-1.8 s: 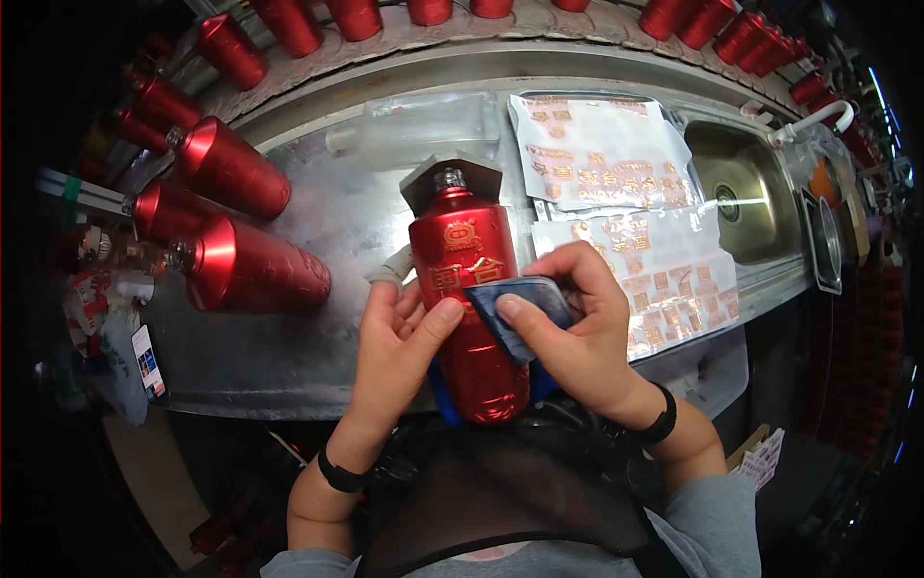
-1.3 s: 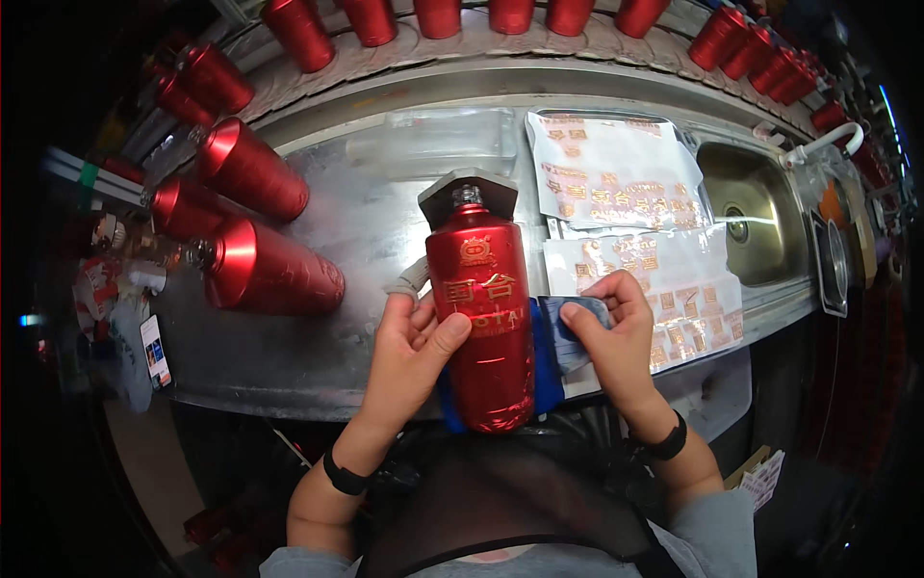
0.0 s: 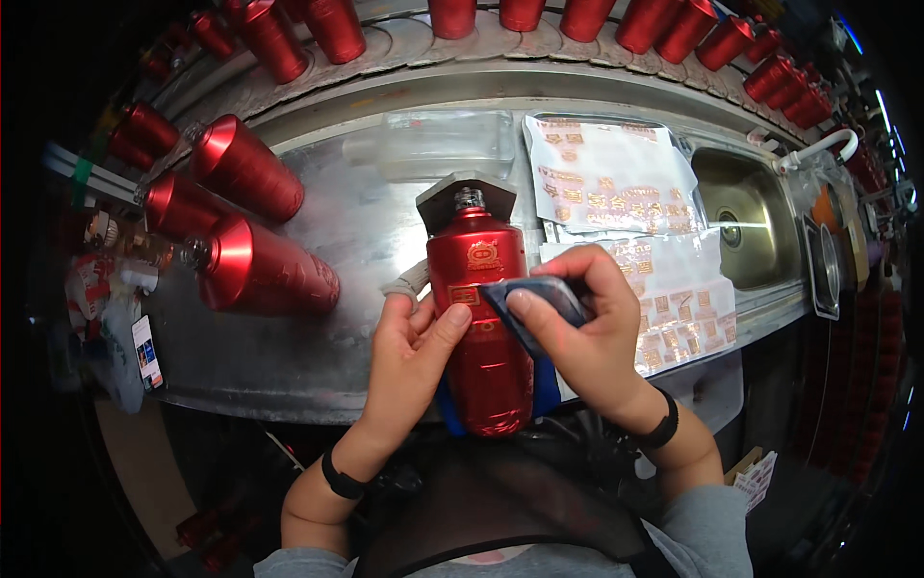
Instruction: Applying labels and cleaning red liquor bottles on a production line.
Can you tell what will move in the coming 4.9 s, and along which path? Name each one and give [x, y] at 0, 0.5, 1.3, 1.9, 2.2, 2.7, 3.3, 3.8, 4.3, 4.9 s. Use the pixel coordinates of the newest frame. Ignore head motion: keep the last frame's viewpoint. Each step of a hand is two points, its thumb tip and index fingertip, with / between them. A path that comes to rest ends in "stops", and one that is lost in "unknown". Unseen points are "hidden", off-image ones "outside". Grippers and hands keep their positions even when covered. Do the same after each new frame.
red bottle with gold lettering: [481, 318] [480, 315] [484, 314] [481, 316] [483, 316] [486, 323] [489, 326] [485, 322] [488, 299] [477, 317]
blue squeegee card: [531, 306] [552, 301] [535, 341] [538, 337] [539, 335] [541, 333] [565, 312] [520, 363] [530, 341] [541, 318]
left hand: [460, 307]/[447, 268] [460, 288]/[441, 252] [496, 344]/[485, 282] [471, 357]/[458, 295] [453, 352]/[448, 294] [492, 325]/[485, 279] [493, 333]/[491, 280] [431, 388]/[443, 340] [409, 314]/[414, 274] [449, 316]/[440, 272]
right hand: [515, 309]/[536, 288] [552, 277]/[571, 268] [510, 274]/[529, 281] [507, 282]/[533, 281] [509, 278]/[532, 280] [514, 282]/[534, 283] [558, 261]/[558, 271] [543, 388]/[531, 384] [460, 436]/[441, 422] [535, 329]/[544, 304]

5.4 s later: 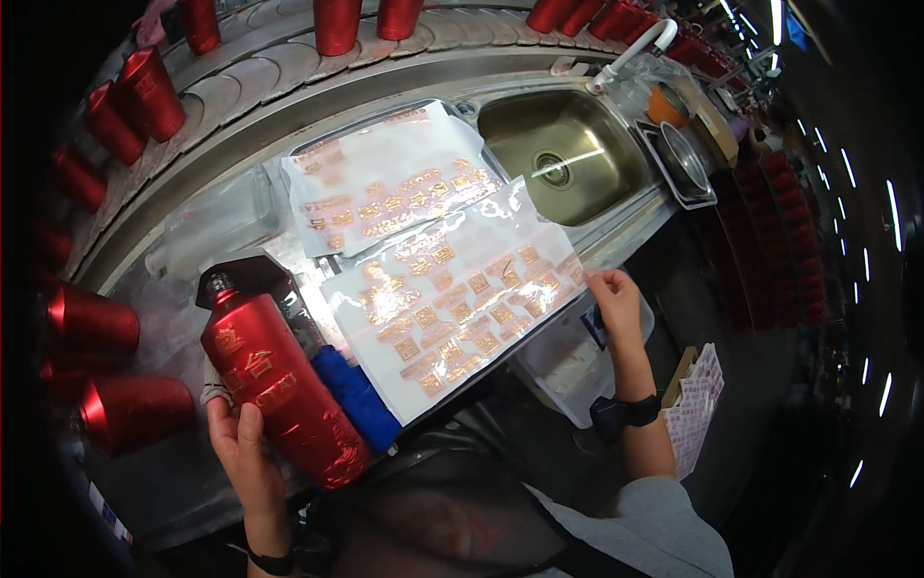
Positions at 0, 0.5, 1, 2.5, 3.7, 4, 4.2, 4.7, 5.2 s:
blue squeegee card: [595, 324] [601, 257] [588, 210] hidden hidden hidden hidden hidden hidden
small square gold decal: [575, 273] [576, 218] [553, 181] [277, 454] [285, 446] [285, 445] [287, 442] [289, 443] [296, 439]
left hand: [245, 405]/[237, 369] [246, 402]/[238, 366] [272, 408]/[242, 357] [320, 455]/[238, 383] [319, 458]/[241, 382] [312, 443]/[239, 373] [313, 442]/[240, 374] [300, 428]/[239, 362] [298, 423]/[245, 363]
right hand: [589, 272]/[590, 276] [594, 213]/[598, 219] [565, 178]/[576, 181] [335, 438]/[354, 399] [334, 443]/[351, 401] [325, 428]/[354, 400] [324, 427]/[354, 398] [321, 424]/[353, 397] [318, 420]/[353, 396]

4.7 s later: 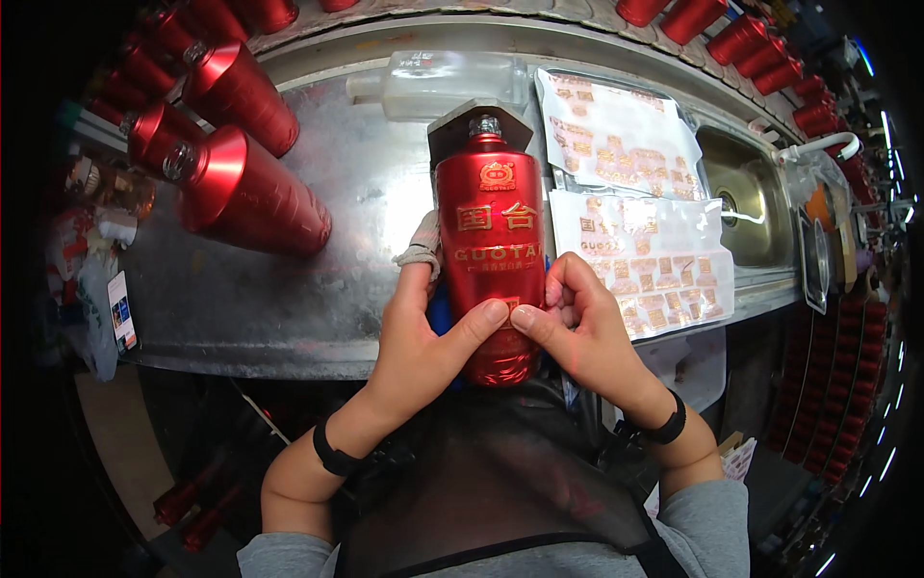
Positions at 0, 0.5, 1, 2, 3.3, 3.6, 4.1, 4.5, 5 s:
blue squeegee card: hidden hidden hidden [603, 283] [494, 358] [489, 381] [572, 346] [567, 351] [573, 335]
left hand: [503, 304]/[445, 211] [500, 299]/[449, 216] [510, 324]/[444, 218] [505, 346]/[441, 234] [461, 325]/[439, 236] [457, 315]/[442, 236] [497, 303]/[438, 211] [522, 284]/[444, 191] [505, 358]/[513, 305]
right hand: [513, 313]/[554, 303] [513, 307]/[555, 301] [520, 334]/[553, 308] [617, 255]/[611, 247] [513, 406]/[492, 391] [513, 411]/[488, 410] [571, 341]/[599, 317] [568, 340]/[596, 314] [571, 321]/[591, 301]

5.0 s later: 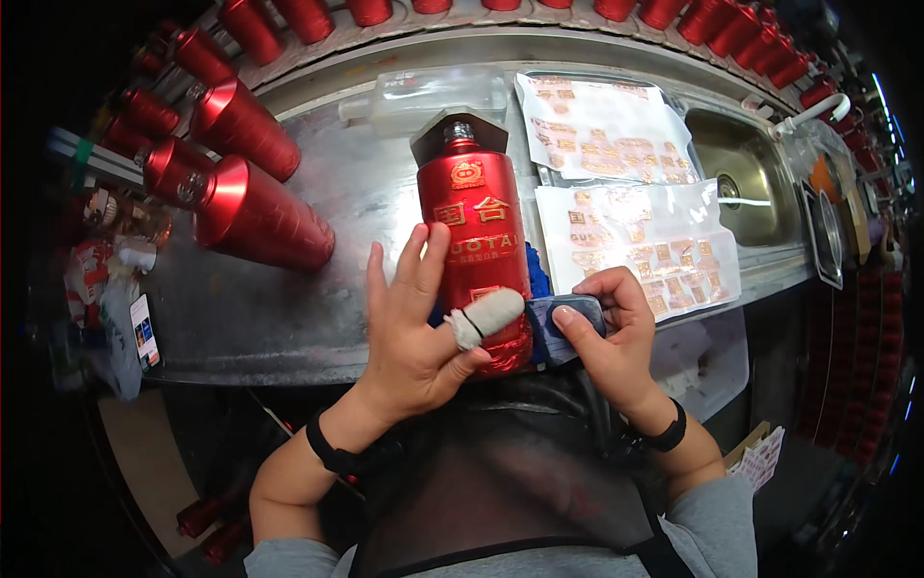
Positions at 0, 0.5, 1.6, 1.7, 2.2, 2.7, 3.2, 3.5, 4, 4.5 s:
red bottle with gold lettering: [474, 251] [473, 252] [456, 263] [456, 263] [470, 251] [478, 252] [484, 258] [425, 369] [205, 543] [246, 555]
blue squeegee card: [563, 324] [560, 323] [479, 332] [459, 358] [547, 331] [589, 298] hidden hidden hidden hidden
small square gold decal: [487, 295] [485, 299] [485, 299] [485, 299] [485, 299] [485, 299] [494, 291] [452, 439] hidden hidden
left hand: [493, 350]/[500, 299] [481, 355]/[484, 307] [424, 373]/[431, 320] [412, 367]/[424, 313] [492, 343]/[498, 285] [403, 332]/[409, 291] [487, 122]/[502, 138] [346, 220]/[386, 230] [192, 558]/[190, 554] [226, 569]/[236, 574]
right hand: [559, 310]/[579, 289] [554, 311]/[574, 290] [501, 379]/[479, 360] [483, 405]/[456, 392] [544, 326]/[557, 306] [596, 277]/[598, 260] [512, 339]/[540, 257] [521, 403]/[493, 347] [430, 310]/[376, 221] [485, 256]/[457, 174]

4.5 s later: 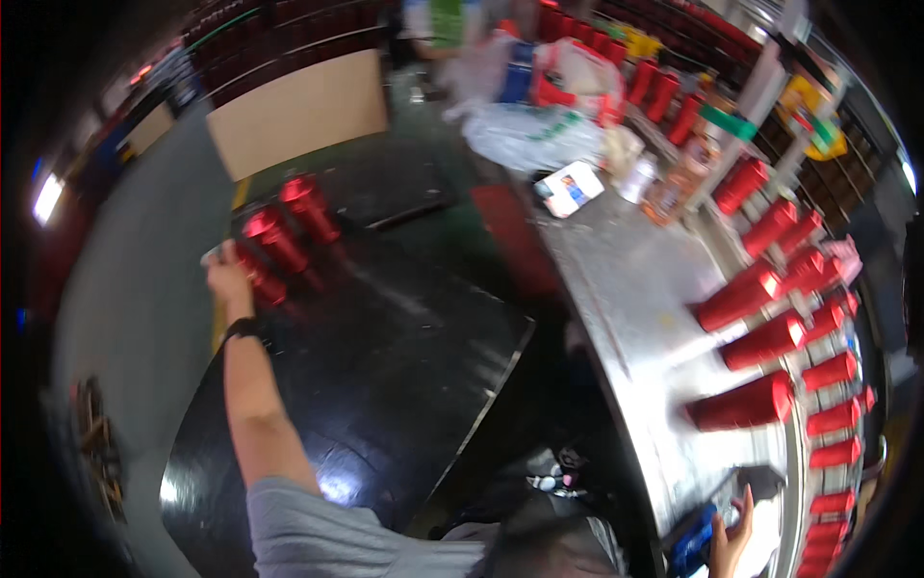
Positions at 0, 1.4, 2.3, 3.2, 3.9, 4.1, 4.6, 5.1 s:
blue squeegee card: hidden hidden hidden [823, 398] [820, 445] [818, 458] [801, 429] hidden
plain red bottle: [742, 403] [706, 496] [683, 509] [672, 456] stops
plain red bottle: hidden hidden [839, 335] [820, 361] [826, 409] [827, 412] [781, 365] [670, 282]
plain red bottle: hidden hidden [842, 361] [839, 395] [836, 427] [836, 435] [809, 391] [731, 344]
left hand: [229, 241]/[222, 251] [787, 466]/[770, 452] [746, 506]/[739, 467] [849, 351]/[846, 324] [848, 395]/[842, 381] [849, 397]/[844, 385] [803, 335]/[801, 328] [683, 246]/[681, 233]
right hand: [716, 517]/[750, 488] [678, 556]/[732, 528] [693, 569]/[726, 545] [836, 370]/[847, 384] [835, 418]/[843, 433] [837, 425]/[846, 438] [802, 384]/[818, 370] [727, 355]/[748, 322]

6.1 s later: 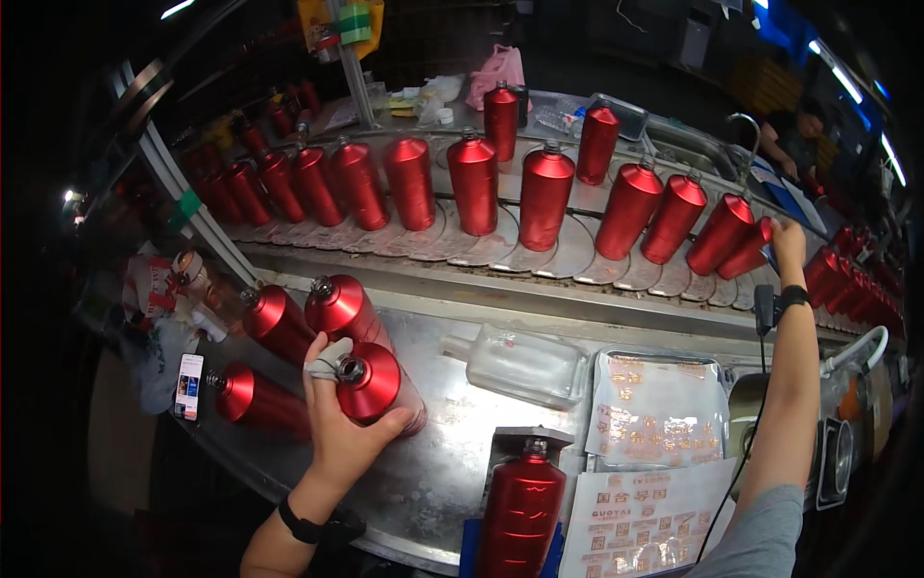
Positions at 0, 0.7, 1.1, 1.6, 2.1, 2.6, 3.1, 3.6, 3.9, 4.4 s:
blue squeegee card: hidden hidden [382, 401] [412, 430] [746, 497] [738, 441] [741, 450] [768, 463] [781, 459] outside
plain red bottle: [520, 513] [520, 513] [520, 513] [520, 513] [493, 514] [478, 521] [482, 521] [475, 520] [501, 520] [498, 515]
plain red bottle: [380, 389] [296, 398] [280, 396] [291, 398] stops
plain red bottle: [746, 250] [708, 300] [328, 389] [347, 391] [351, 379] stops
large gold lettering decal: hidden hidden hidden hidden [721, 445] [718, 431] [722, 429] [750, 435] [767, 428] [482, 553]
left hand: [403, 409]/[343, 343] [313, 402]/[264, 351] [293, 384]/[246, 343] [280, 467]/[215, 397] [493, 528]/[478, 447] [484, 534]/[480, 458] [487, 533]/[483, 463] [481, 531]/[475, 459] [499, 534]/[470, 446] [443, 496]/[456, 441]
right hand: [772, 219]/[780, 228] [785, 206]/[783, 215] [320, 334]/[337, 322] [328, 371]/[332, 330] [741, 447]/[748, 442] [738, 401]/[749, 405] [742, 410]/[751, 412] [761, 433]/[769, 437] [783, 414]/[790, 415] [516, 530]/[537, 518]

